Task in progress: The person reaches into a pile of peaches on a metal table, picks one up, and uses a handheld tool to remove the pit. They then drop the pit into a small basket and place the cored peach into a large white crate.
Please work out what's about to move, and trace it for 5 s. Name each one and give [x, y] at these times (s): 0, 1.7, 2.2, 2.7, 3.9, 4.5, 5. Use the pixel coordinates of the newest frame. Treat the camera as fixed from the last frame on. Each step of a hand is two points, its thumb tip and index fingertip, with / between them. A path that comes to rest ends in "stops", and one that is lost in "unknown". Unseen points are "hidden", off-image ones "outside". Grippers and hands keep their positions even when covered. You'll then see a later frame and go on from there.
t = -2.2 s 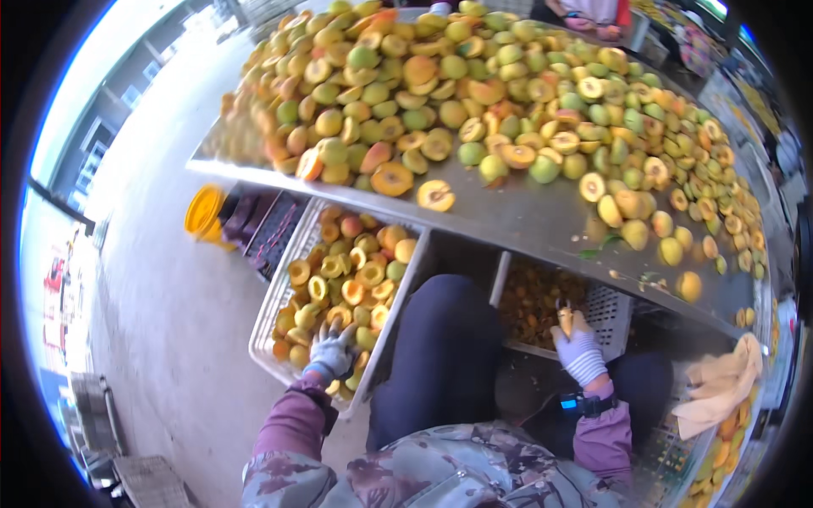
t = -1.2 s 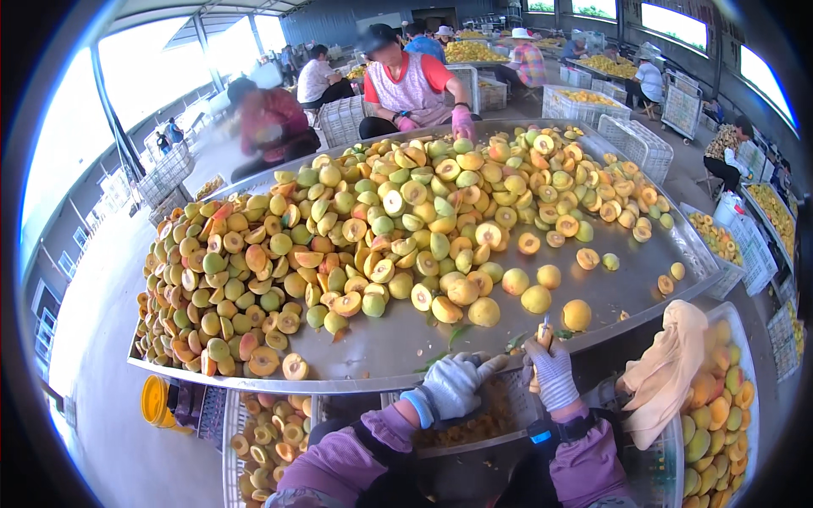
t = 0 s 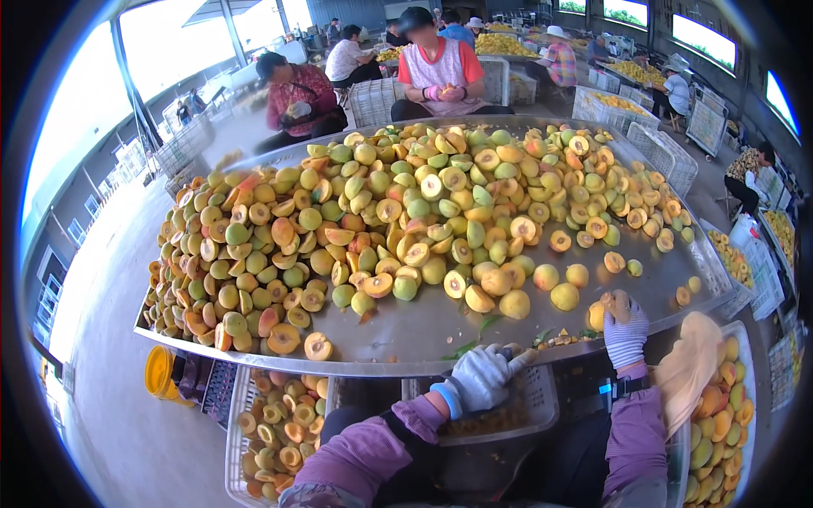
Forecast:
wooden-handled pitting tool: [614, 305] [640, 304] [638, 304] [635, 297] [638, 299] [636, 292] [629, 284]
round yellow peach: [601, 315] [541, 323] stops
left hand: [507, 378]/[530, 346] [465, 156]/[455, 141] [457, 172]/[446, 163] [454, 241]/[457, 226] [459, 205]/[465, 202] [456, 262]/[465, 252] [450, 311]/[456, 272]
right hand: [608, 301]/[611, 296] [638, 305]/[645, 297] [637, 305]/[644, 299] [634, 298]/[640, 295] [636, 297]/[643, 293] [634, 295]/[642, 289] [624, 284]/[636, 275]

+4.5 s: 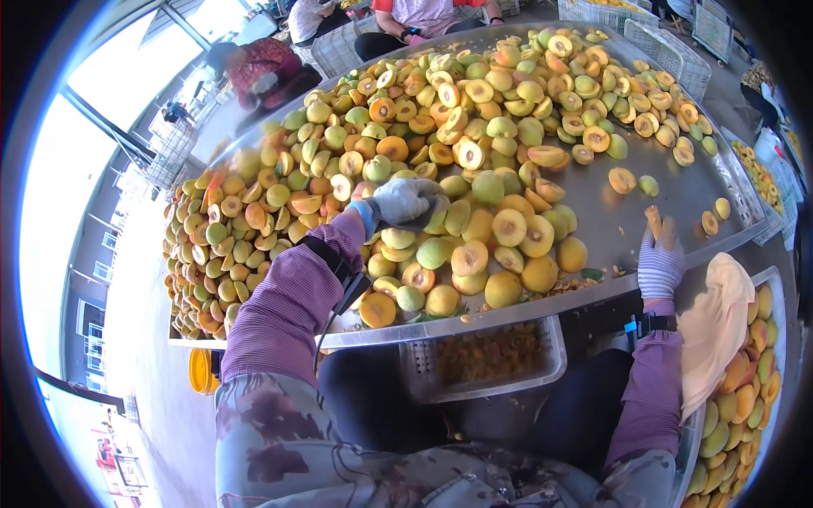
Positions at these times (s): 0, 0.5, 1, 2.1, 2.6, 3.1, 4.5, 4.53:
wooden-handled pitting tool: [654, 221] [642, 215] [450, 308] [449, 332] [431, 356] [502, 355] [473, 318] [474, 317]
yellow peach half: hidden hidden [412, 283] [415, 323] [418, 341] [326, 340] hidden hidden
yellow-green peach half: hidden hidden hidden hidden hidden [370, 336] [458, 281] [460, 283]
left hand: [428, 206]/[441, 191] [420, 266]/[418, 223] [425, 288]/[407, 252] [364, 298]/[432, 290] [377, 303]/[438, 320] [290, 348]/[314, 300] [461, 303]/[436, 259] [463, 303]/[437, 259]
right hand: [652, 225]/[661, 218] [635, 214]/[650, 203] [448, 324]/[465, 300] [439, 339]/[455, 325] [418, 375]/[430, 380] [491, 363]/[498, 349] [464, 333]/[483, 318] [465, 332]/[485, 316]

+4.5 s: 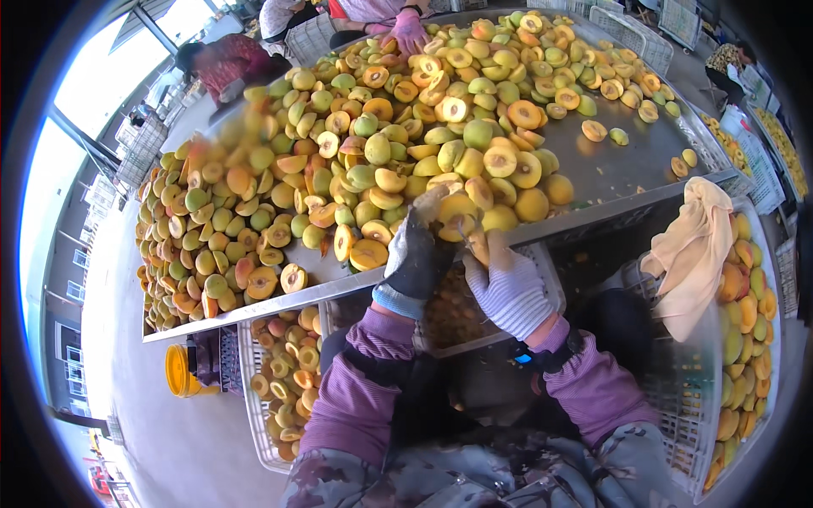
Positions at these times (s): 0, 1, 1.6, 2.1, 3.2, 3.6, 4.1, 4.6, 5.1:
wooden-handled pitting tool: [476, 243] [466, 263] [465, 264] [463, 251] [457, 260] [460, 270] [450, 281] [454, 286] [455, 294]
yellow-green peach half: [455, 217] [450, 244] [447, 246] [446, 236] [438, 239] [443, 247] [444, 252] [453, 259] [456, 267]
left hand: [462, 233]/[433, 189] [453, 220]/[460, 218] [418, 216]/[441, 218] [432, 216]/[437, 205] [407, 205]/[443, 200] [445, 224]/[450, 221] [436, 215]/[462, 229] [459, 230]/[470, 245] [440, 224]/[468, 254]
right hand: [469, 259]/[486, 241] [465, 277]/[475, 260] [463, 279]/[469, 256] [462, 262]/[472, 244] [453, 273]/[458, 256] [458, 283]/[464, 269] [441, 297]/[439, 282] [439, 305]/[435, 301] [442, 314]/[450, 329]

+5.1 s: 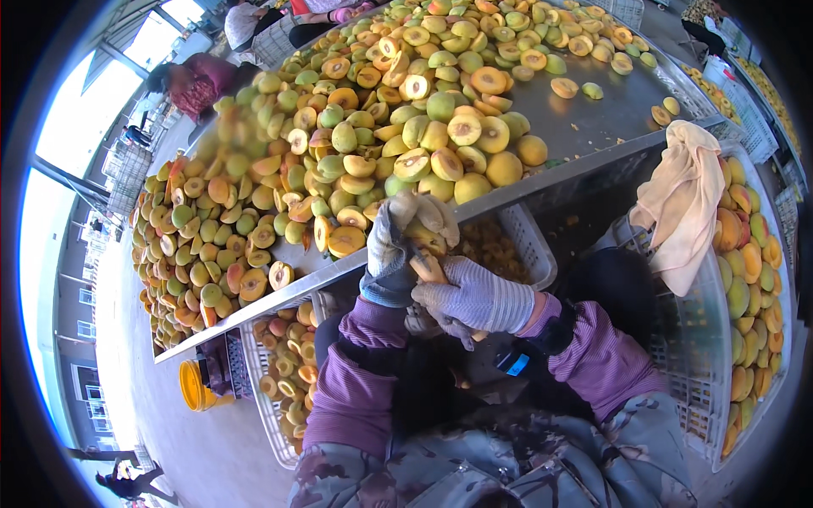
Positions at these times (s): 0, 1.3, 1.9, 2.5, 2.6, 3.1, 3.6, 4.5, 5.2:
wooden-handled pitting tool: [427, 268] [461, 257] [446, 245] [454, 229] [455, 228] [446, 241] [454, 228] [448, 209] [487, 200]
orange-yellow peach half: [347, 241] [344, 242] [385, 208] [430, 207] [430, 207] [427, 217] [429, 222] [418, 209] [442, 217]
left hand: [398, 199]/[434, 226] [326, 241]/[321, 236] [395, 212]/[377, 191] [434, 203]/[421, 174] [429, 203]/[422, 176] [423, 195]/[435, 191] [411, 202]/[424, 191] [412, 207]/[415, 184] [438, 212]/[438, 185]
right hand: [415, 290]/[427, 304] [446, 269]/[452, 281] [442, 261]/[454, 241] [450, 238]/[464, 226] [451, 237]/[465, 226] [442, 254]/[453, 242] [458, 238]/[466, 223] [442, 226]/[446, 204] [465, 219]/[467, 228]

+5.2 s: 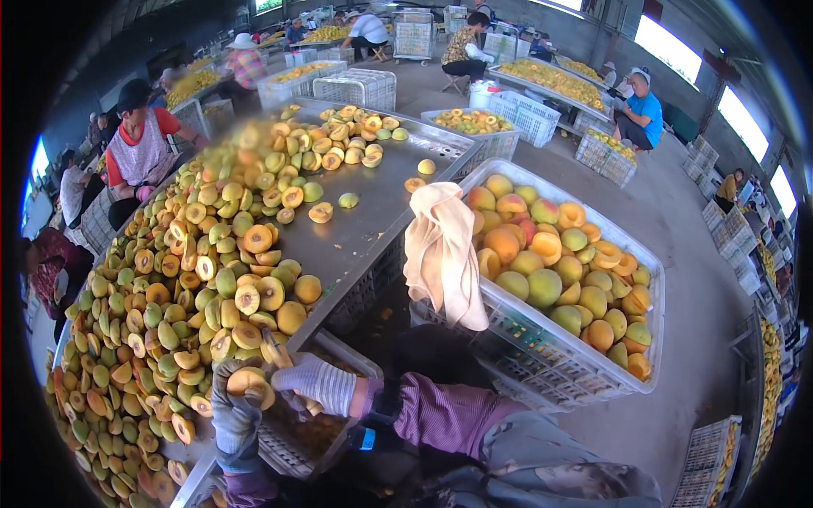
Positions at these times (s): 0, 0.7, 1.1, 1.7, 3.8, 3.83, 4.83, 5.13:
wooden-handled pitting tool: [280, 356] [277, 353] [280, 393] [273, 376] [284, 392] [284, 389] [271, 393] [263, 397]
orange-yellow peach half: [250, 387] [227, 381] [202, 390] [241, 377] [265, 376] [264, 377] [240, 385] [235, 386]
left hand: [250, 381]/[242, 360] [231, 383]/[219, 359] [221, 385]/[183, 370] [235, 372]/[221, 345] [264, 370]/[256, 356] [267, 370]/[258, 356] [249, 372]/[223, 352] [218, 376]/[224, 351]
right hand: [271, 378]/[277, 384] [275, 365]/[275, 356] [290, 394]/[294, 380] [273, 390]/[274, 371] [289, 403]/[286, 386] [290, 400]/[286, 384] [275, 408]/[270, 386] [265, 422]/[266, 418]

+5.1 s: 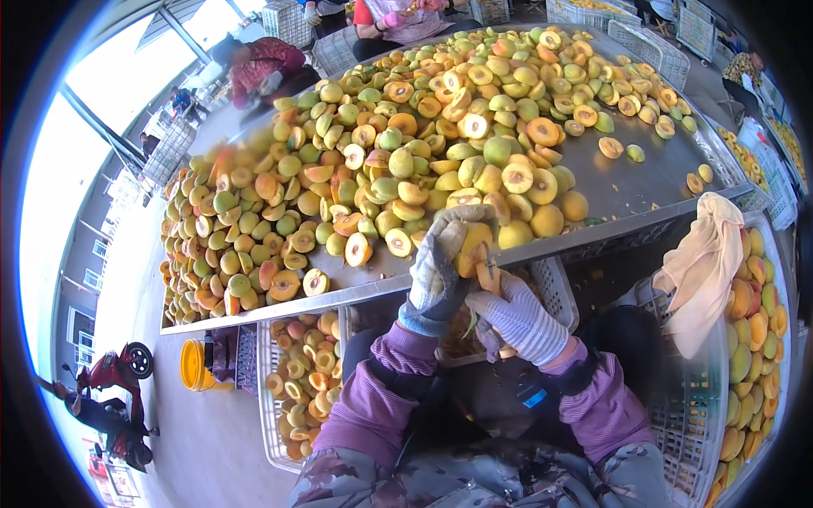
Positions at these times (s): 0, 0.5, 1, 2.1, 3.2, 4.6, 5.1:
wooden-handled pitting tool: [488, 276] [506, 287] [512, 278] [512, 299] [485, 308] [500, 307] [495, 303]
orange-yellow peach half: [473, 249] hidden hidden hidden [491, 278] [434, 234] hidden
left hand: [466, 229]/[482, 210] [499, 235]/[502, 234] [479, 241]/[493, 236] [495, 263]/[497, 258] [480, 253]/[505, 253] [421, 245]/[409, 208] [272, 344]/[268, 327]
right hand: [472, 299]/[472, 295] [490, 298]/[491, 275] [496, 301]/[487, 272] [493, 316]/[486, 285] [470, 329]/[472, 330] [491, 327]/[497, 318] [490, 322]/[506, 306]

